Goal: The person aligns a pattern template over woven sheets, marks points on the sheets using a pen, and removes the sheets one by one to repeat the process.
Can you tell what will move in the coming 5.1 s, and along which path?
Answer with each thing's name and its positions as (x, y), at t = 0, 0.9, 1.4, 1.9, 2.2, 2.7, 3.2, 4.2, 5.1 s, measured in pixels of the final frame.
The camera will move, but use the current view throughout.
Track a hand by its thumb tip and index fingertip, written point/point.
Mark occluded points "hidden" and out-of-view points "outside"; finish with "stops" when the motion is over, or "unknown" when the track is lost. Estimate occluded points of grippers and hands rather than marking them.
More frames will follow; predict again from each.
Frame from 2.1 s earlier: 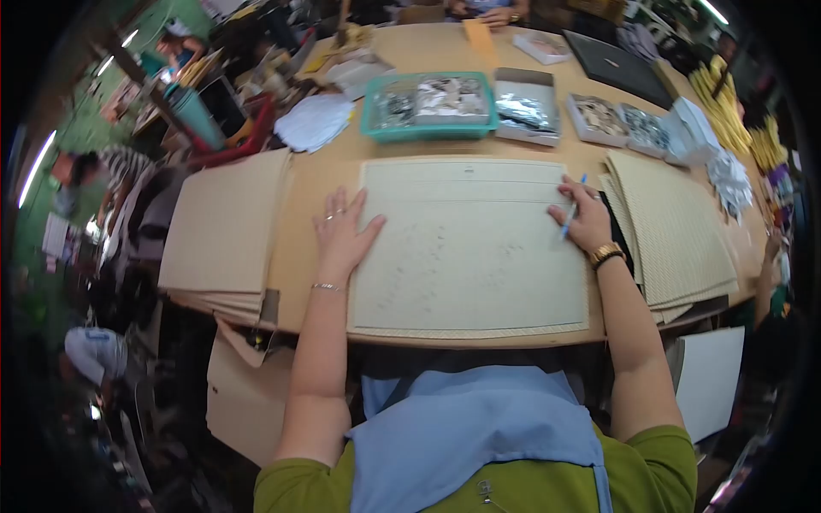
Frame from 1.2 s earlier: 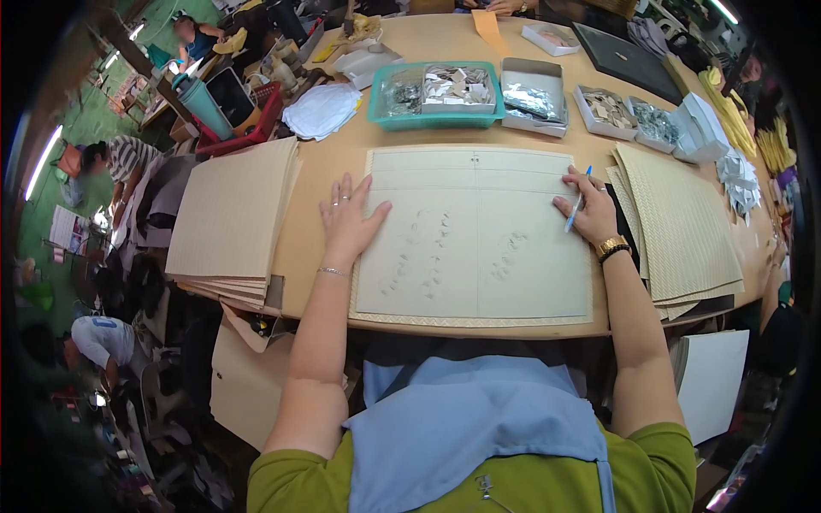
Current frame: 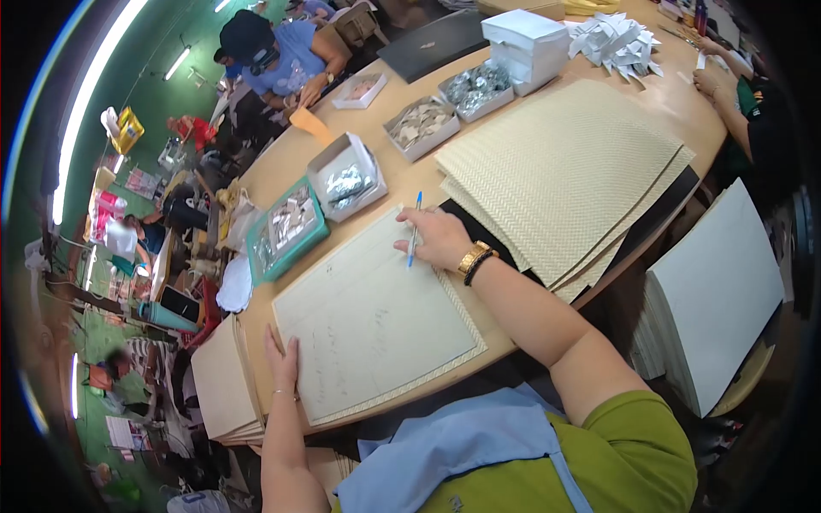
cardboard pattern template with handwriting: (366, 321) (428, 276) (434, 273) (426, 271) (455, 254) (455, 254) (455, 254) (371, 316) (355, 322)
blue ballpoint pen: (414, 230) (418, 199) (414, 202) (411, 215) (412, 216) (411, 236) (420, 198) (411, 236) (414, 236)
left hand: (290, 339)/(268, 325) (268, 336)/(257, 336) (271, 333)/(260, 334) (271, 333)/(262, 333) (256, 291)/(249, 290) (489, 129)/(477, 173) (518, 222)/(507, 242) (295, 326)/(278, 312) (290, 332)/(274, 315)
right hand: (401, 243)/(405, 219) (399, 211)/(407, 175) (400, 209)/(397, 188) (404, 206)/(398, 191) (403, 207)/(398, 191) (404, 208)/(398, 195) (406, 213)/(398, 194) (404, 251)/(403, 234) (403, 251)/(404, 233)

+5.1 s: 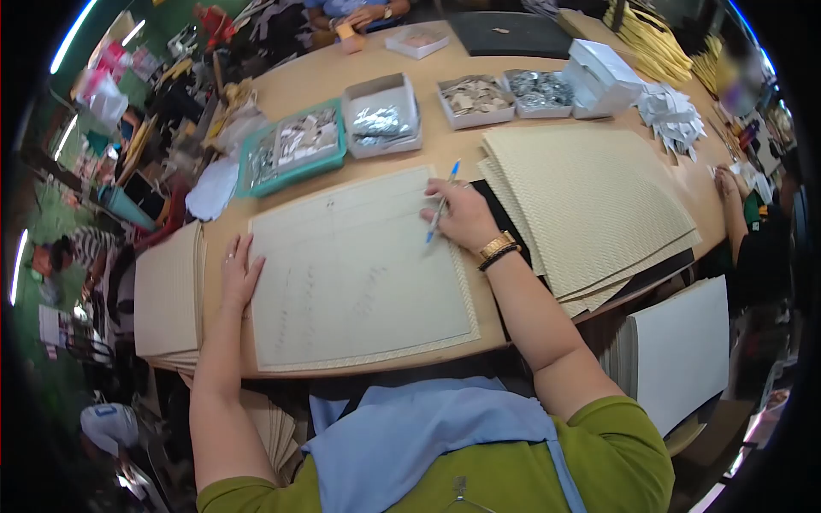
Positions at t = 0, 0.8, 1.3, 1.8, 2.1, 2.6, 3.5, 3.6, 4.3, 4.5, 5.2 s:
cardboard pattern template with handwriting: (353, 272) (336, 275) (341, 273) (357, 271) stops
blue ballpoint pen: (443, 203) (440, 207) (439, 212) (450, 198) (304, 194) (254, 199) (260, 202) (274, 199) (466, 143) (463, 148) (461, 148)
left hand: (260, 259)/(247, 235) (263, 258)/(249, 236) (263, 259)/(248, 237) (314, 278)/(293, 245) (315, 280)/(293, 245) (311, 280)/(286, 248) (315, 279)/(290, 249) (318, 280)/(294, 246) (425, 239)/(408, 191) (431, 244)/(414, 193) (431, 244)/(415, 194)
right hand: (427, 214)/(433, 196) (421, 216)/(427, 195) (420, 215)/(427, 197) (425, 192)/(430, 180) (284, 200)/(287, 192) (246, 215)/(254, 209) (251, 218)/(256, 216) (261, 215)/(265, 213) (442, 151)/(448, 151) (440, 158)/(446, 157) (437, 160)/(443, 159)

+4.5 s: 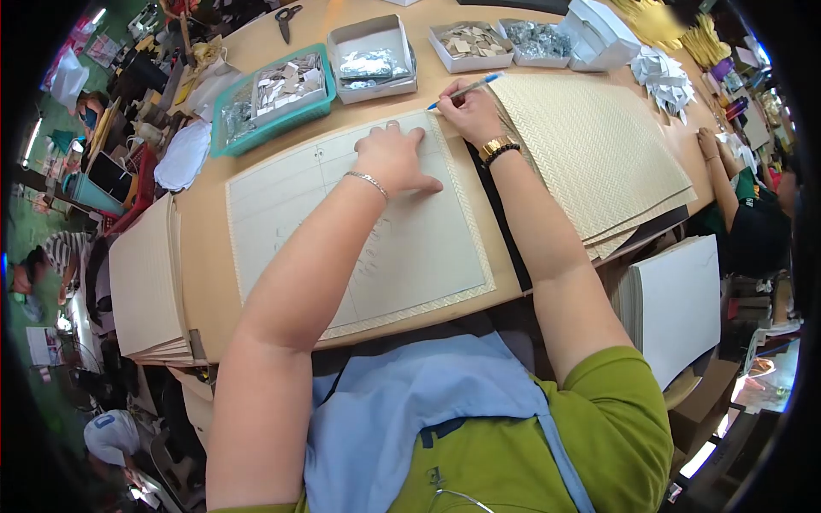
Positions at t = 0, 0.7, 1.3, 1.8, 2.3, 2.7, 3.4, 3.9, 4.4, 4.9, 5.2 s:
blue ballpoint pen: (464, 91) (463, 90) (487, 87) (399, 303) (400, 324) (399, 319) (310, 322) (289, 334) (353, 310) (491, 288) (498, 288)
left hand: (435, 191)/(413, 137) (435, 191)/(413, 138) (364, 191)/(345, 140) (297, 282)/(276, 214) (298, 281)/(278, 213) (298, 281)/(279, 213) (298, 283)/(278, 214) (301, 287)/(280, 219) (299, 284)/(281, 213) stops
right hand: (439, 101)/(445, 101) (437, 102)/(442, 102) (460, 84)/(457, 82) (372, 317)/(373, 316) (372, 327)/(374, 325) (371, 325)/(373, 325) (295, 334)/(291, 332) (280, 347)/(276, 344) (336, 322)/(330, 319) (465, 300)/(467, 295) (472, 296)/(473, 291)

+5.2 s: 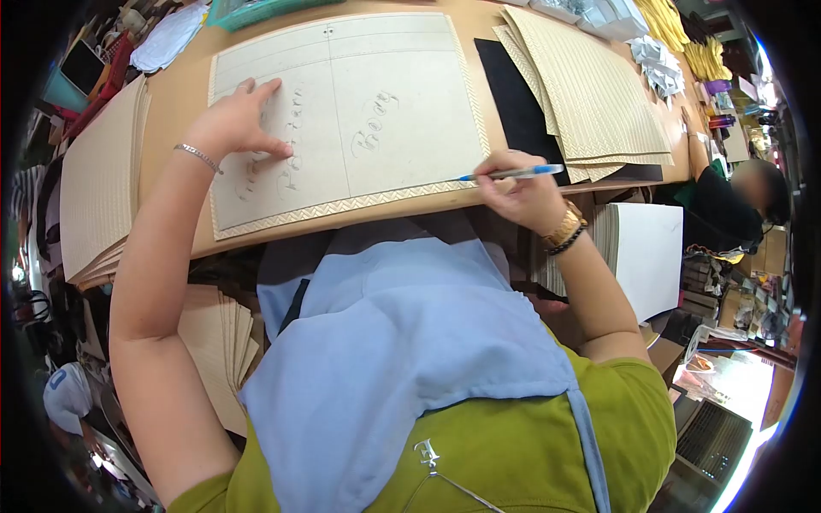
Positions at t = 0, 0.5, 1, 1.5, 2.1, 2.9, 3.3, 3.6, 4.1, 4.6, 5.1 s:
cardboard pattern template with handwriting: (337, 115) (337, 115) (337, 115) (337, 115) (337, 115) (337, 115) (337, 115) (337, 115) (355, 158) (344, 163) (315, 152)
blue ballpoint pen: (512, 173) (462, 47) outside (349, 0) outside (357, 0) (358, 1) (360, 2) (476, 109) (473, 126) (482, 120)
left hand: (279, 157)/(274, 79) (282, 161)/(284, 74) (281, 162)/(283, 75) (283, 161)/(283, 78) (281, 162)/(282, 76) (282, 162)/(283, 75) (282, 162)/(283, 76) (281, 163)/(285, 76) (284, 186)/(249, 134) (209, 152)/(201, 134) (171, 173)/(180, 149)
right hand: (483, 178)/(485, 174) (433, 51)/(427, 48) (329, 17)/(342, 16) (326, 19)/(337, 19) (330, 15)/(341, 16) (331, 18)/(343, 19) (332, 21)/(343, 21) (336, 19)/(345, 20) (453, 115)/(462, 91) (449, 130)/(460, 108) (454, 117)/(470, 94)

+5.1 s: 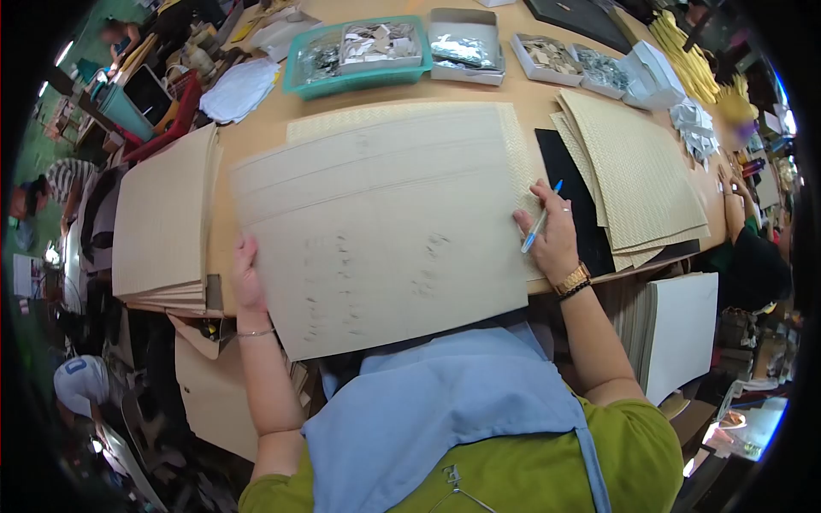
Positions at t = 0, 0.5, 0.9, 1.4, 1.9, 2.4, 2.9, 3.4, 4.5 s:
cardboard pattern template with handwriting: (385, 231) (362, 174) (360, 183) (389, 198) (519, 78) (627, 75) (493, 177) (420, 198) (423, 204)
blue ballpoint pen: (541, 217) (594, 179) (691, 181) (608, 194) (687, 228) (667, 219) (648, 212) (557, 201) (534, 147)
cream woven sheet: (410, 192) (521, 187) (665, 156) (634, 165) stops
cream woven sheet: (163, 214) (163, 214) (163, 214) (163, 214) (155, 223) (376, 230) (395, 206) (418, 201) (418, 201)
left hand: (249, 237)/(258, 214) (223, 242)/(245, 218) (225, 243)/(252, 216) (242, 233)/(276, 207) (202, 219)/(181, 219) (326, 238)/(311, 201) (332, 171)/(317, 141) (318, 184)/(298, 154) (318, 185)/(299, 154)
right hand: (517, 214)/(532, 191) (580, 169)/(583, 161) (674, 169)/(692, 164) (587, 183)/(589, 154) (662, 178)/(657, 168) (723, 186)/(710, 168) (620, 183)/(606, 182) (531, 192)/(543, 169) (506, 154)/(520, 130)

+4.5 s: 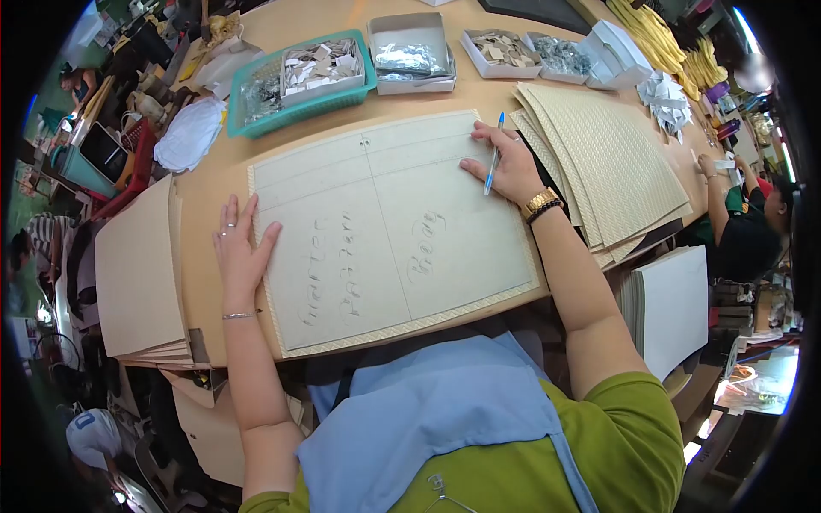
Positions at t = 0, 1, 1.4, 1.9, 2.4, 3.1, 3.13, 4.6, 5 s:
cardboard pattern template with handwriting: (385, 231) (392, 223) (396, 219) (397, 211) stops
blue ballpoint pen: (494, 154) (493, 154) (493, 153) (479, 113) (387, 107) (384, 108) (382, 109) (388, 109) (389, 109)
left hand: (277, 227)/(254, 198) (277, 226)/(252, 198) (352, 212)/(327, 166) unknown
right hand: (465, 166)/(477, 138) (464, 164)/(473, 136) (465, 165)/(475, 138) (462, 92)/(444, 93) (361, 131)/(371, 129) (359, 135)/(369, 131) (359, 136)/(368, 131) (365, 133)/(374, 130) (366, 135)/(374, 133)

